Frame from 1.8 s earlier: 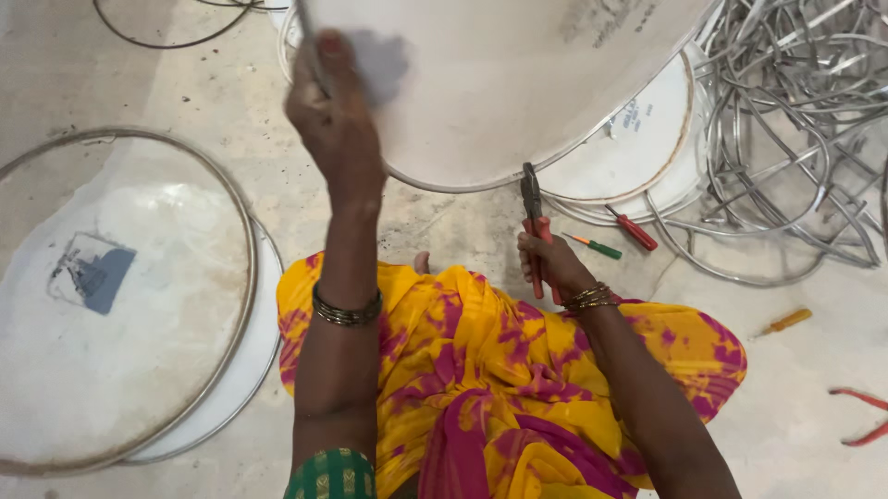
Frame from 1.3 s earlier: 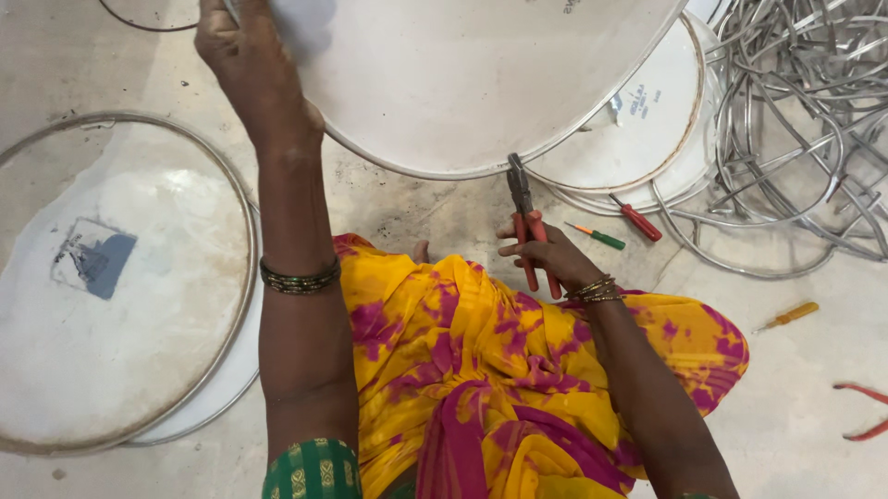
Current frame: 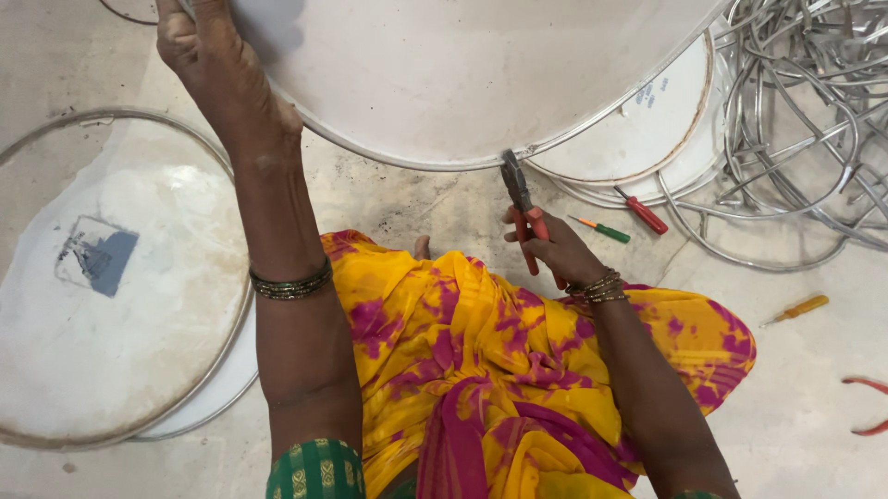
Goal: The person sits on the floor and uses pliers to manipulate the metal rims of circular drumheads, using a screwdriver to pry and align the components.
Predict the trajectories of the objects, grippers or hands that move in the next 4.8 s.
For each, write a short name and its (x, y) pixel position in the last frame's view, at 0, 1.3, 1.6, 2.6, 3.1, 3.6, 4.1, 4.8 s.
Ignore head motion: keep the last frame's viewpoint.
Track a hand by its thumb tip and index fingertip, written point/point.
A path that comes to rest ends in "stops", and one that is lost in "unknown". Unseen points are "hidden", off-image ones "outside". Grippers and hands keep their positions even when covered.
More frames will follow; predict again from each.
large white drumhead with metal rim and handwriting: (472, 49) (441, 45) (430, 20) hidden hidden (456, 29) (619, 39) (663, 219)
red-handled combination pliers: (526, 215) (537, 199) (527, 195) (584, 186) (584, 197) (593, 185) (619, 201) (628, 202)
left hand: outside/(223, 11) outside (168, 6)/(205, 46) unknown
right hand: (528, 246)/(512, 218) (524, 226)/(521, 210) (520, 224)/(519, 219) (569, 216)/(584, 219) (571, 213)/(592, 224) (579, 202)/(597, 227) (597, 208)/(615, 213) (591, 207)/(605, 212)

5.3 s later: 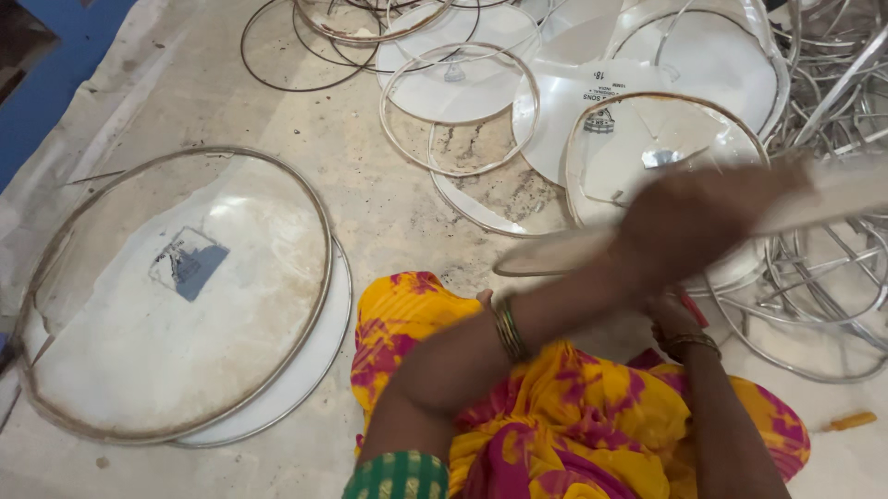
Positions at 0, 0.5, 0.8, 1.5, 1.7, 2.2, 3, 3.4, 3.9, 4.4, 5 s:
large white drumhead with metal rim and handwriting: (777, 201) (642, 134) (565, 129) (501, 146) (543, 175) (485, 158) (630, 96) (804, 239) (445, 75) (615, 171) (441, 55)
red-handled combination pliers: (685, 302) (645, 275) (642, 279) (600, 320) (546, 331) (488, 341) (595, 234) (606, 273) (595, 267) (528, 304) (614, 268)
left hand: (780, 205)/(801, 173) (442, 144)/(412, 121) (396, 161)/(411, 176) (362, 171)/(366, 187) (447, 212)/(456, 230) (487, 250)/(499, 267) (441, 182)/(450, 175) (586, 257)/(602, 256) (267, 93)/(264, 104) (515, 272)/(526, 285) (266, 119)/(281, 108)
right hand: (639, 296)/(651, 300) (628, 290)/(643, 312) (620, 300)/(639, 318) (592, 359)/(596, 323) (561, 364)/(560, 308) (515, 358)/(508, 300) (581, 253)/(590, 272) (589, 275)/(599, 296) (584, 312)/(598, 299) (535, 339)/(537, 279) (601, 296)/(610, 291)

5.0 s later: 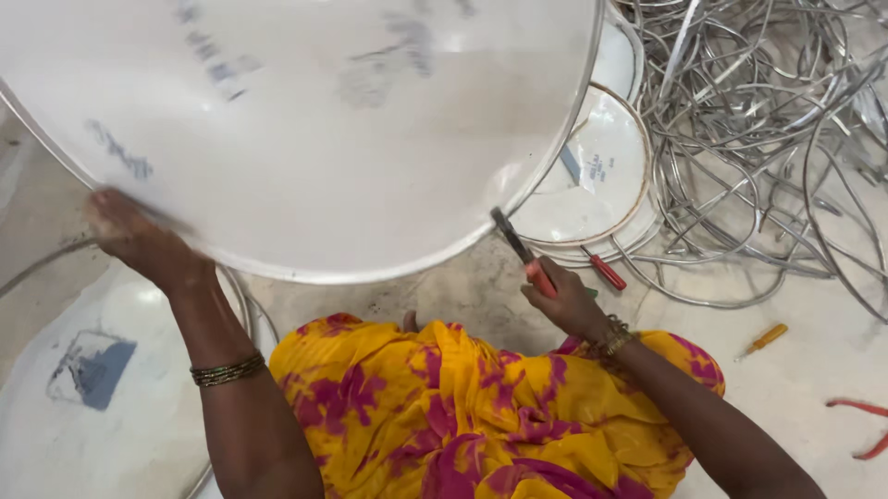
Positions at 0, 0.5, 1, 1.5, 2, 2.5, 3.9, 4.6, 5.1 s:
large white drumhead with metal rim and handwriting: (305, 97) (686, 273) (442, 94) (437, 146) (509, 130) (484, 104) (461, 133) (399, 110) (645, 181)
red-handled combination pliers: (527, 259) (526, 255) (524, 251) (472, 286) (535, 284) (513, 257) (525, 220) (572, 235) (557, 237)
left hand: (128, 204)/(146, 188) (606, 361)/(628, 310) (227, 73)/(220, 37) (338, 239)/(341, 263) (332, 204)/(363, 205) (357, 175)/(342, 155) (359, 262)/(368, 261) (195, 179)/(219, 158) (596, 315)/(624, 252)
right hand: (521, 289)/(530, 281) (523, 276)/(535, 293) (518, 278)/(531, 289) (460, 330)/(474, 304) (493, 310)/(488, 275) (507, 280)/(526, 293) (503, 282)/(493, 241) (554, 271)/(545, 259) (503, 275)/(516, 286)

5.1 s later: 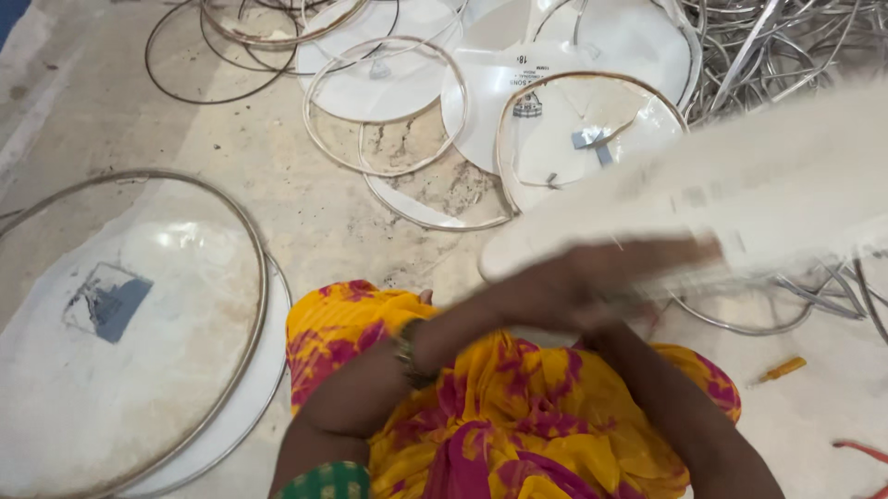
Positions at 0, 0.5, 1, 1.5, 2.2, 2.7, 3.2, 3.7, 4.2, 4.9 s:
large white drumhead with metal rim and handwriting: (721, 187) (703, 176) (376, 87) (602, 155) (463, 102) (689, 312) (364, 87) (591, 128) (550, 123) (698, 289)
red-handled combination pliers: (601, 234) (585, 233) (570, 233) (558, 257) (554, 258) (550, 256) (546, 254) (605, 210) (658, 252) (590, 250)
left hand: (640, 315)/(684, 256) (673, 280)/(707, 217) (222, 138)/(170, 127) (461, 262)/(470, 262) (352, 142)/(319, 96) (722, 459)/(784, 433) (249, 129)/(189, 100) (424, 248)/(434, 251) (362, 190)/(377, 185) (637, 387)/(719, 371)
right hand: (531, 265)/(542, 278) (527, 289)/(535, 304) (557, 275)/(557, 261) (520, 301)/(527, 265) (554, 285)/(558, 291) (546, 305)/(554, 319) (547, 284)/(548, 287) (563, 284)/(568, 233) (621, 300)/(612, 267) (528, 284)/(528, 293)

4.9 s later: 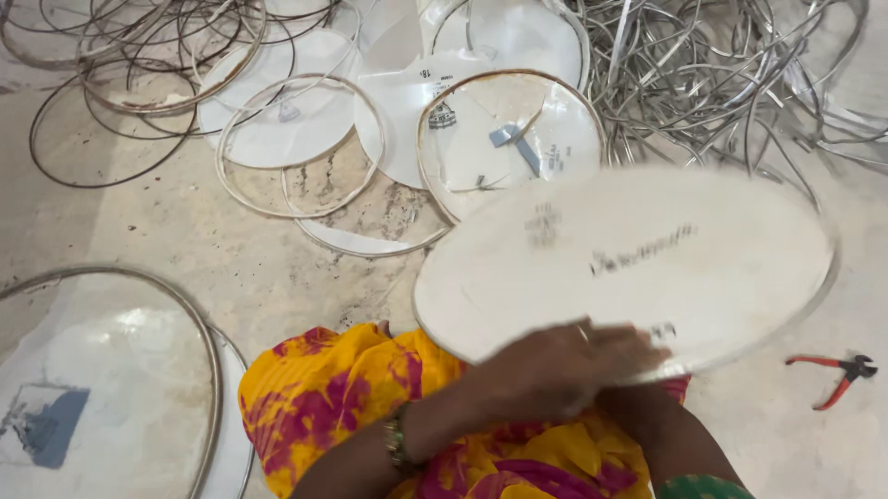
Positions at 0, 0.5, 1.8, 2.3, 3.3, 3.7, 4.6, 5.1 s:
large white drumhead with metal rim and handwriting: (624, 270) (429, 108) (365, 134) (373, 278) (392, 265) (389, 283) (376, 264) (358, 245)
red-handled combination pliers: (531, 247) (503, 251) (677, 132) (666, 240) (641, 205) (624, 215) (641, 225) (598, 187)
left hand: (591, 375)/(656, 345) (331, 170)/(309, 138) (391, 271)/(387, 257) (322, 282)/(260, 200) (367, 189)/(303, 195) (328, 218)/(279, 214) (338, 207)/(280, 214) (327, 184)/(271, 202)
right hand: (483, 290)/(486, 298) (502, 277)/(506, 276) (714, 186)/(684, 104) (750, 270)/(676, 166) (795, 218)/(682, 143) (761, 291)/(659, 156) (664, 314)/(623, 209) (629, 256)/(626, 157)

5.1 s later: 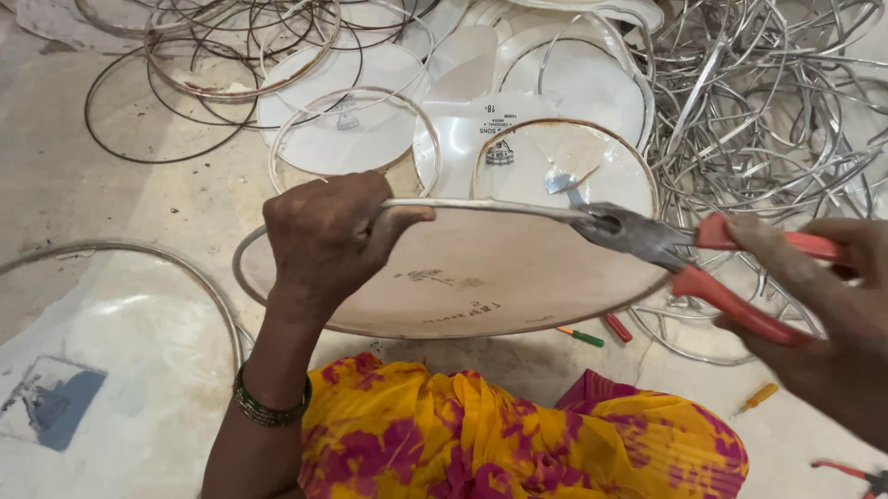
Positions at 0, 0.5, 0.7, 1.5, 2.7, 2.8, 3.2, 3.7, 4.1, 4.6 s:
large white drumhead with metal rim and handwriting: (451, 273) (431, 289) (447, 312) (483, 339) (315, 203) (298, 213) (339, 213) (379, 211) (377, 210) (374, 221)
red-handled combination pliers: (687, 254) (616, 252) (602, 284) (592, 309) (586, 361) (546, 389) (495, 396) (458, 386) (446, 395) (440, 394)
left hand: (432, 210)/(372, 217) (359, 231)/(310, 248) (345, 257)/(303, 269) (342, 258)/(322, 240) (252, 294)/(250, 259) (232, 306)/(229, 268) (271, 308)/(288, 312) (321, 326)/(340, 331) (344, 342)/(362, 337) (331, 349)/(349, 343)
right hand: (707, 324)/(727, 232) (671, 325)/(640, 209) (668, 359)/(608, 230) (677, 381)/(585, 307) (602, 441)/(582, 390) (572, 446)/(540, 399) (531, 428)/(512, 406) (481, 387)/(468, 394) (465, 387)/(445, 392) (462, 419)/(429, 418)

